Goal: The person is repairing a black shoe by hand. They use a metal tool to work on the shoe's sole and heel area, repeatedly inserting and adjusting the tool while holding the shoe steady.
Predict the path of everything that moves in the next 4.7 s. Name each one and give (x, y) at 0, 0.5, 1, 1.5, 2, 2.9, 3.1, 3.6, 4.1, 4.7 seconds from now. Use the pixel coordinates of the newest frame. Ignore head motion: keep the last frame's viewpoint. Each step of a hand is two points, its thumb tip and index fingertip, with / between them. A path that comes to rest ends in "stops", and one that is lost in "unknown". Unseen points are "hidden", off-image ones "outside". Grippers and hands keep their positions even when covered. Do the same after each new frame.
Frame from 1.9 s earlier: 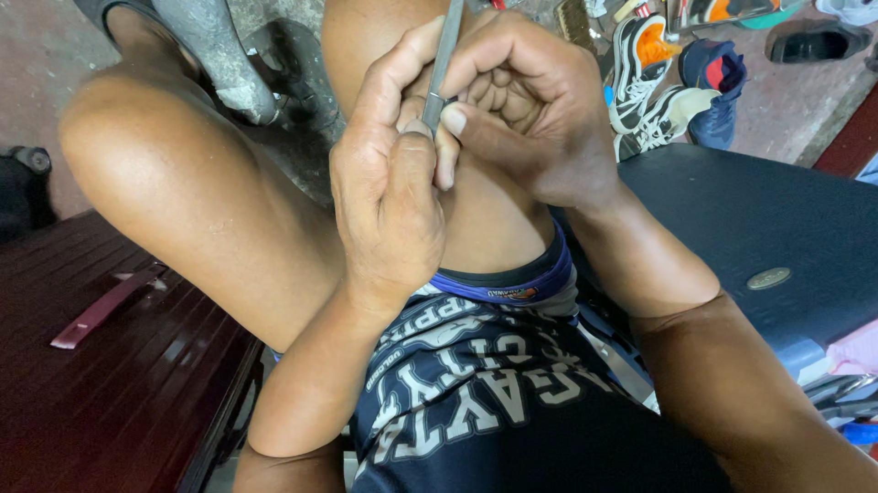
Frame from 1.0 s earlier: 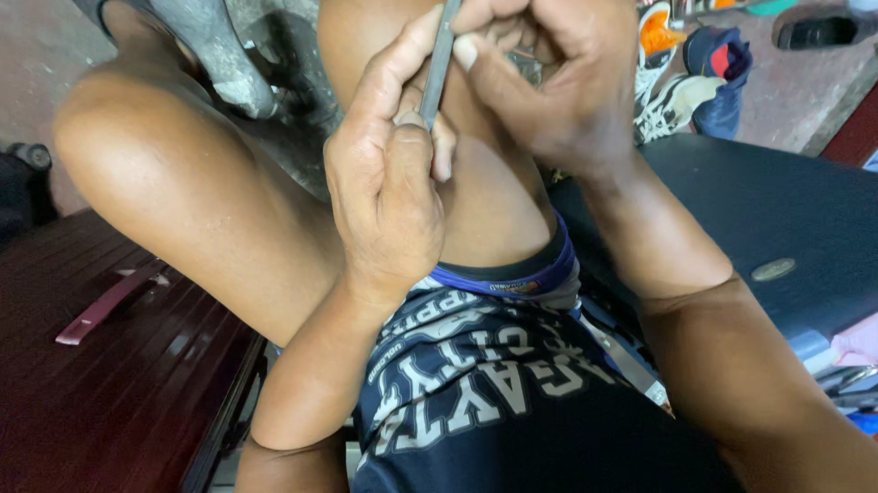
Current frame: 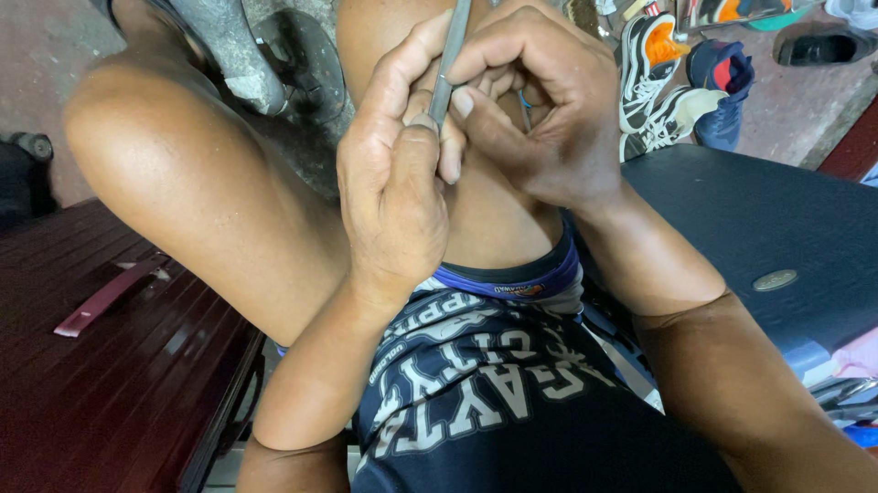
flat metal file: (450, 58) (449, 57) (438, 58) (438, 31) (422, 26) hidden hidden hidden hidden hidden
small black heel tip with metal pin: (450, 81) (443, 100) (435, 86) hidden hidden hidden hidden hidden hidden outside
left hand: (428, 110)/(443, 24) (419, 120)/(434, 20) (413, 115)/(433, 25) (412, 112)/(425, 20) (385, 96)/outside outside outside outside outside outside
right hand: (458, 87)/(466, 74) (462, 81)/(459, 72) (442, 95)/(446, 74) (451, 88)/(449, 73) (446, 60)/(436, 48) outside outside outside outside outside

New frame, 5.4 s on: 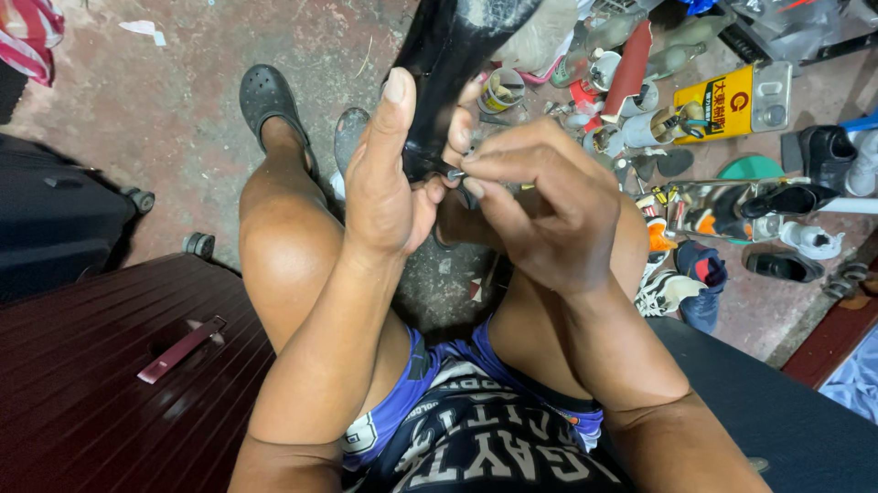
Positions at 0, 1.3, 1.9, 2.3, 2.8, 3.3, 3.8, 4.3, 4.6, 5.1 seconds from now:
small black heel tip with metal pin: (460, 174) (478, 164) (468, 166) (470, 177) (466, 169) (461, 162) (465, 177) (469, 181) (462, 183) (455, 170)
black high-heeled shoe: (450, 62) (460, 73) (448, 83) (463, 89) (463, 100) (428, 113) (440, 117) (462, 120) (460, 123) (414, 138)
left hand: (386, 80)/(463, 88) (413, 102)/(439, 102) (415, 98)/(437, 78) (431, 101)/(438, 77) (430, 110)/(447, 98) (397, 99)/(430, 110) (411, 112)/(443, 111) (438, 123)/(440, 109) (438, 119)/(440, 119) (378, 104)/(425, 124)
right hand: (472, 176)/(477, 162) (485, 166)/(491, 208) (485, 158)/(486, 202) (464, 176)/(486, 190) (481, 170)/(487, 198) (502, 135)/(486, 188) (470, 178)/(484, 200) (476, 181)/(486, 213) (464, 188)/(488, 200) (478, 153)/(468, 194)

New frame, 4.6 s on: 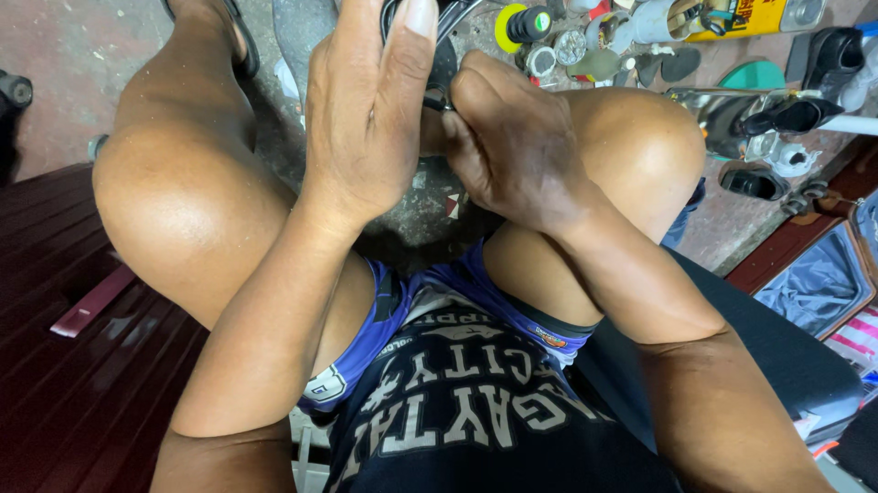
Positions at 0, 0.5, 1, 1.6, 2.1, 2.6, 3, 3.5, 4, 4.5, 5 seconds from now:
small black heel tip with metal pin: (447, 104) (438, 85) (441, 71) (452, 83) (450, 89) (450, 95) (460, 106) (498, 86) (526, 64) outside outside
black high-heeled shoe: (447, 16) (381, 37) (370, 21) outside outside outside (442, 6) outside outside outside outside
left hand: (419, 8)/(418, 8) outside/(395, 16) outside/(382, 1) (358, 18)/outside (371, 46)/(386, 16) (370, 32)/(394, 14) (389, 45)/(397, 18) outside outside outside (404, 0)/outside
right hand: (451, 112)/(478, 127) (470, 63)/(454, 118) (478, 51)/(461, 94) (458, 83)/(452, 89) (456, 93)/(451, 97) (456, 101)/(446, 131) (470, 100)/(482, 146) (520, 83)/(505, 141) (569, 52)/(533, 126) outside outside

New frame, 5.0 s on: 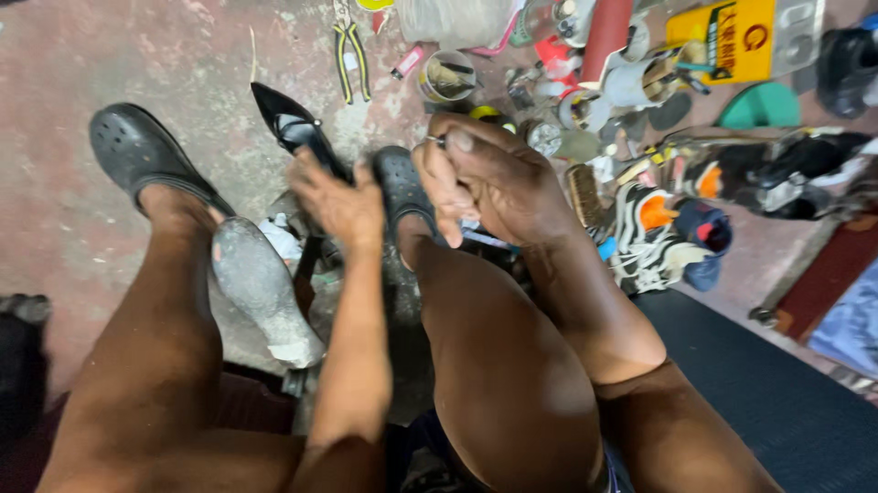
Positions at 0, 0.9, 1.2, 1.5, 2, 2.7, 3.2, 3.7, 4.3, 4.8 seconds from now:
flat metal file: hidden hidden hidden hidden hidden hidden hidden (327, 222) (261, 270) (268, 273)
small black heel tip with metal pin: (439, 140) (434, 167) (429, 183) (403, 182) (254, 223) (214, 292) (194, 286) (213, 290) (225, 284) (223, 284)
left hand: (356, 160)/(301, 150) (433, 190)/(425, 167) (422, 199)/(424, 185) (401, 194)/(395, 185) (251, 235)/(239, 239) (204, 300)/(203, 294) (191, 297)/(166, 290) (222, 294)/(177, 291) (232, 284)/(191, 292) (230, 288)/(196, 291)
right hand: (468, 129)/(446, 168) (457, 175)/(427, 171) (442, 200)/(425, 216) (434, 165)/(422, 185) (362, 180)/(370, 180) (327, 200)/(338, 195) (332, 197)/(343, 190) (359, 221)/(357, 217) (307, 268)/(278, 262) (310, 279)/(283, 267)

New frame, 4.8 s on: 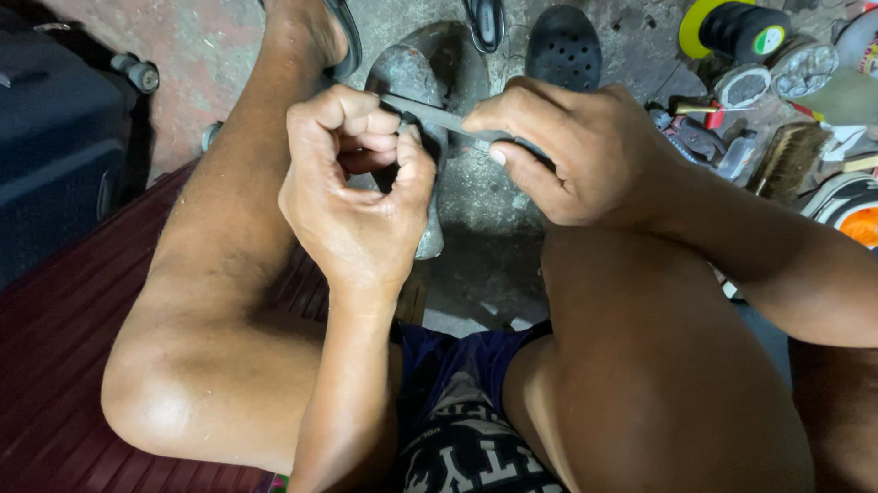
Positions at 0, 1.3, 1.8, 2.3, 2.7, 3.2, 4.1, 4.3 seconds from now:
flat metal file: (456, 123) (443, 126) (552, 303) outside outside outside outside outside
small black heel tip with metal pin: (406, 120) (414, 124) (432, 220) outside outside outside outside outside
left hand: (409, 128)/(375, 119) (411, 130)/(386, 119) (435, 229)/(387, 223) outside outside outside outside outside
right hand: (503, 152)/(479, 123) (481, 160)/(464, 129) (590, 211)/(586, 197) outside outside outside outside outside

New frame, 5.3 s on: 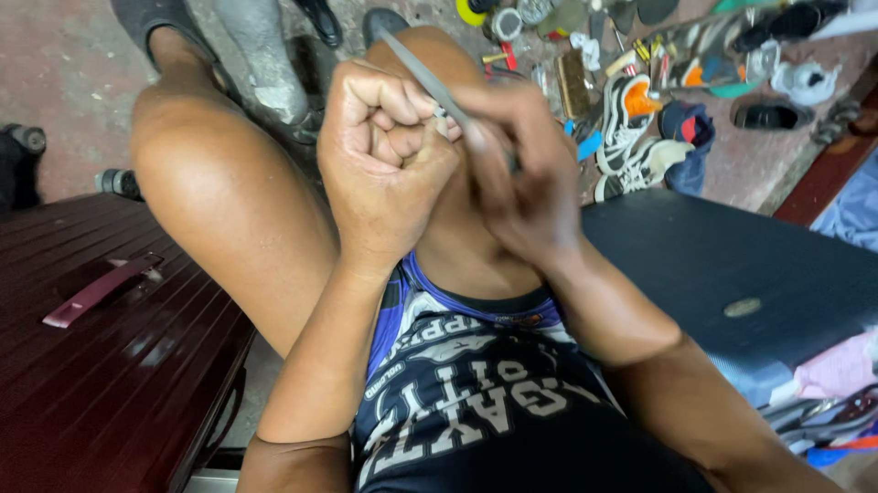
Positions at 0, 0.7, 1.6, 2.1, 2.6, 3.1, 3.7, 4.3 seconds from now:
flat metal file: (442, 93) (443, 96) (432, 84) (459, 95) (463, 134) (453, 104) (447, 78) (458, 122)
left hand: (446, 131)/(406, 122) (444, 118)/(400, 123) (444, 124)/(409, 130) (435, 124)/(401, 130) (434, 125)/(399, 134) (437, 123)/(405, 138) (441, 124)/(412, 144) (443, 123)/(413, 142)
right hand: (477, 122)/(475, 96) (478, 138)/(481, 117) (471, 128)/(473, 102) (485, 125)/(486, 97) (471, 139)/(473, 110) (485, 141)/(489, 123) (474, 108)/(474, 77) (477, 139)/(479, 118)

